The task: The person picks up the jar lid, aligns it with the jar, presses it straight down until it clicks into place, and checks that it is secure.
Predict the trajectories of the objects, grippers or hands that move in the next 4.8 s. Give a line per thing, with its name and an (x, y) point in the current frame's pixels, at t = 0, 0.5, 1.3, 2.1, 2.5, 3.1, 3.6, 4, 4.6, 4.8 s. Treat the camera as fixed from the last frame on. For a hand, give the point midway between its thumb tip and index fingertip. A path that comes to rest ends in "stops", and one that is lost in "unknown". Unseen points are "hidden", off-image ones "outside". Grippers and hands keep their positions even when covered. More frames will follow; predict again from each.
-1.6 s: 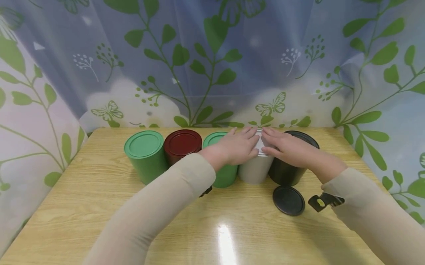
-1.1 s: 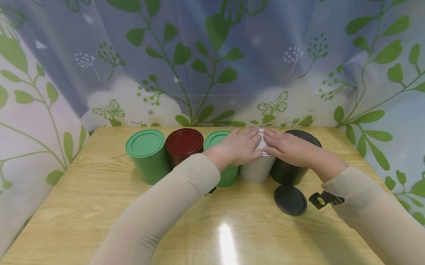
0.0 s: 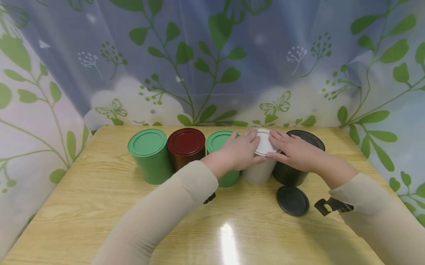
left hand: (261, 146) (259, 146) (257, 147) (264, 153) (265, 158) (266, 149) (264, 149) (261, 150) (257, 150) (258, 150)
right hand: (265, 145) (266, 147) (265, 151) (270, 152) (270, 151) (267, 151) (265, 148) (268, 151) (266, 156) (266, 158)

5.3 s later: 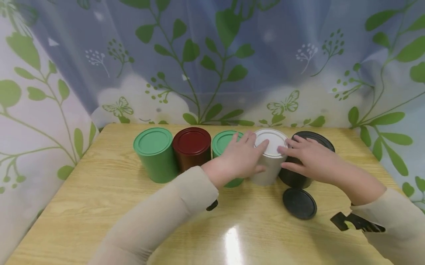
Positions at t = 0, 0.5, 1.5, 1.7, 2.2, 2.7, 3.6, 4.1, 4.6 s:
black round jar lid: (299, 203) (299, 203) (299, 203) (299, 203) (299, 203) (301, 205) (305, 201) (315, 190) (320, 173)
right hand: (276, 156) (272, 149) (298, 176) (302, 182) (306, 195) (300, 204) (303, 201) (314, 191) (318, 174)

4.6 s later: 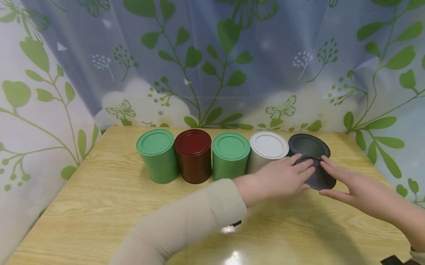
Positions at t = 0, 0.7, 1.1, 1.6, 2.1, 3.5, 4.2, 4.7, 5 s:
black round jar lid: (316, 173) (311, 150) (311, 148) (311, 147) (311, 148) (308, 148) stops
left hand: (307, 176) (306, 151) (306, 146) (305, 149) (305, 150) (309, 156) (306, 157) stops
right hand: (314, 174) (311, 153) (309, 147) (308, 148) (307, 150) (307, 152) (307, 154) (307, 156) (308, 159)

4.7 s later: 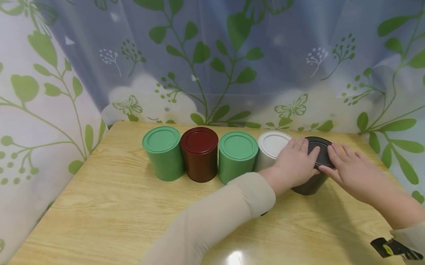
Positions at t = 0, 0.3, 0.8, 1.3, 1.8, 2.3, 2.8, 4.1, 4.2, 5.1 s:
left hand: (315, 158) (316, 158) (315, 167) (316, 160) (311, 160) (311, 159) (314, 169) (317, 160) (316, 160) (312, 161)
right hand: (318, 158) (319, 161) (320, 159) (316, 155) (315, 155) (318, 156) (318, 161) (311, 152) (310, 153) (315, 159)

